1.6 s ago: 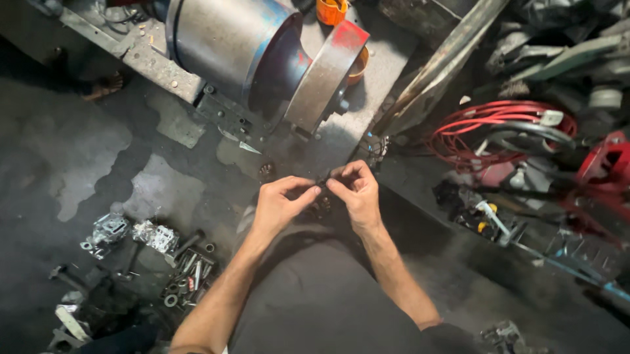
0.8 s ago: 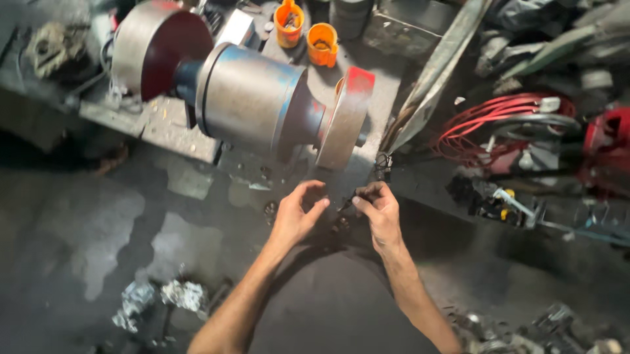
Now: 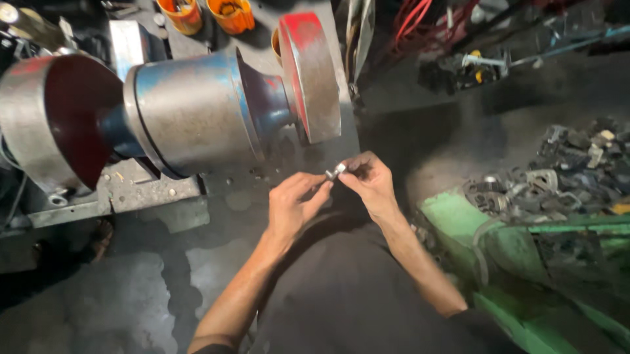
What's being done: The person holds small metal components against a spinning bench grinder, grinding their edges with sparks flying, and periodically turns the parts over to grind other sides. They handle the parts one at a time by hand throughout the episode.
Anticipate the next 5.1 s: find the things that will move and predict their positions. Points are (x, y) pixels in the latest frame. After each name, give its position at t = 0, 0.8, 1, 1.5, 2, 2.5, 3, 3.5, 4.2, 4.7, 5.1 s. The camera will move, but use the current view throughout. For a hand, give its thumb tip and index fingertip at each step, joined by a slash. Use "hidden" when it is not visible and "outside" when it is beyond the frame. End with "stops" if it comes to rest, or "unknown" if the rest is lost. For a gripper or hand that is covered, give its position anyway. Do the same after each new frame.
small dark metal rocker arm: (335, 173) (335, 154) (333, 151) (326, 153) (324, 150) (338, 155) (333, 152) (326, 149) (332, 156) (330, 152) (328, 149)
left hand: (329, 186)/(325, 177) (334, 166)/(332, 162) (331, 164)/(328, 161) (326, 165)/(323, 160) (318, 162)/(314, 158) (331, 174)/(324, 165) (331, 162)/(328, 159) (320, 158)/(317, 155) (329, 167)/(322, 162) (326, 162)/(322, 160) (321, 158)/(317, 156)
right hand: (344, 177)/(352, 168) (340, 148)/(345, 137) (336, 146)/(342, 135) (333, 146)/(347, 140) (329, 144)/(354, 139) (345, 155)/(365, 148) (339, 145)/(358, 138) (335, 142)/(359, 137) (342, 153)/(339, 150) (337, 147)/(334, 141) (337, 143)/(334, 137)

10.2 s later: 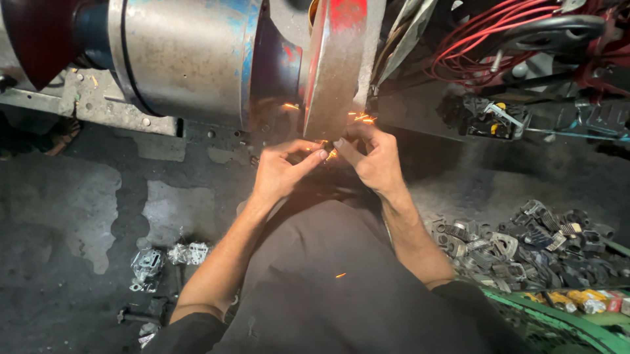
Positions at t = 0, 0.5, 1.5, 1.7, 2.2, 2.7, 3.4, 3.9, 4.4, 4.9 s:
small dark metal rocker arm: (330, 147) (328, 145) (333, 159) (340, 162) (345, 160) (330, 148) (325, 144) (326, 146) (332, 154) (328, 147)
left hand: (321, 155)/(320, 148) (321, 151)/(316, 143) (324, 172)/(315, 164) (330, 176)/(321, 170) (335, 175)/(326, 169) (324, 156)/(322, 153) (317, 152)/(314, 147) (319, 152)/(314, 142) (326, 160)/(323, 153) (320, 156)/(318, 151)
right hand: (339, 144)/(341, 138) (339, 144)/(340, 138) (342, 162)/(355, 149) (347, 165)/(361, 152) (350, 162)/(366, 155) (339, 144)/(357, 142) (335, 141)/(356, 141) (339, 147)/(363, 148) (343, 150)/(367, 152) (337, 143)/(360, 145)

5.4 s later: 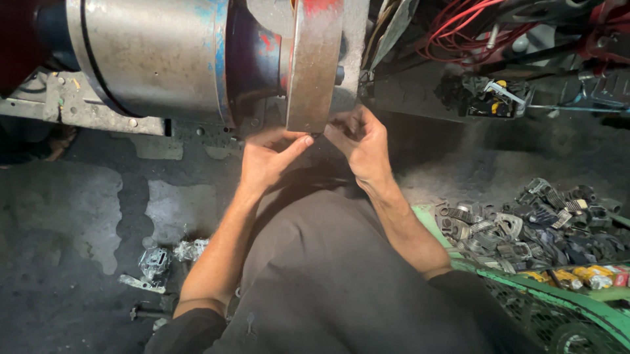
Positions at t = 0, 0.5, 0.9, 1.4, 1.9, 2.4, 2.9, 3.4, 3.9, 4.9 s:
small dark metal rocker arm: (316, 135) (326, 147) (322, 139) (317, 135) (327, 144) (322, 140) (317, 135) (329, 150) (323, 139) (320, 140)
left hand: (309, 140)/(306, 136) (313, 161)/(306, 151) (316, 148)/(316, 145) (307, 142)/(305, 135) (311, 163)/(305, 152) (315, 150)/(313, 147) (307, 142)/(306, 138) (313, 166)/(308, 159) (315, 149)/(314, 144) (307, 153)/(301, 144)
right hand: (329, 132)/(354, 133) (336, 149)/(332, 146) (329, 134)/(328, 132) (325, 130)/(323, 123) (332, 146)/(332, 141) (329, 135)/(330, 135) (327, 130)/(324, 126) (333, 150)/(333, 147) (330, 134)/(330, 132) (327, 141)/(326, 137)

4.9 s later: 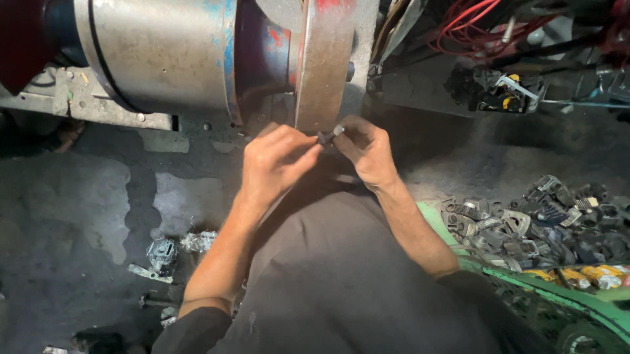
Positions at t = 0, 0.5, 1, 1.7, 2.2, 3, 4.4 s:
small dark metal rocker arm: (329, 136) (328, 138) (326, 133) (332, 143) (327, 136) (339, 150) (330, 140)
left hand: (315, 149)/(310, 141) (321, 146)/(318, 142) (315, 138)/(312, 137) (324, 151)/(319, 143) (320, 146)/(319, 141) (320, 165)/(314, 156) (316, 154)/(311, 144)
right hand: (335, 137)/(335, 133) (338, 134)/(339, 131) (333, 127)/(332, 123) (342, 138)/(341, 137) (336, 131)/(334, 129) (340, 152)/(341, 146) (338, 141)/(338, 138)

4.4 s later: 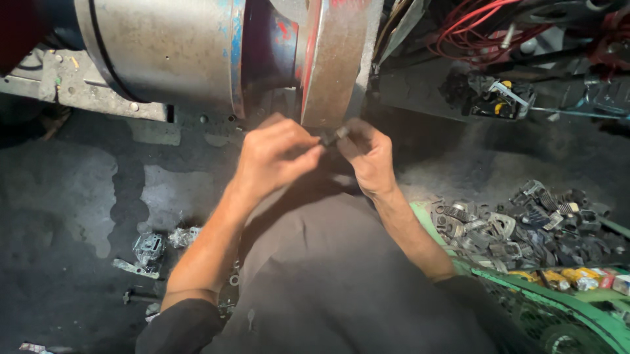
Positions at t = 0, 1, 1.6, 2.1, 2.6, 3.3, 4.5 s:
small dark metal rocker arm: (332, 138) (328, 133) (341, 152) (332, 137) (328, 130) (331, 165) hidden
left hand: (318, 151)/(313, 140) (320, 142)/(319, 136) (324, 165)/(316, 160) (325, 148)/(324, 144) (319, 138)/(316, 133) (313, 180)/(309, 171) (267, 137)/(268, 120)
right hand: (339, 139)/(339, 136) (338, 128)/(338, 123) (344, 156)/(341, 147) (342, 133)/(342, 133) (338, 127)/(336, 121) (337, 168)/(332, 159) (319, 180)/(322, 167)

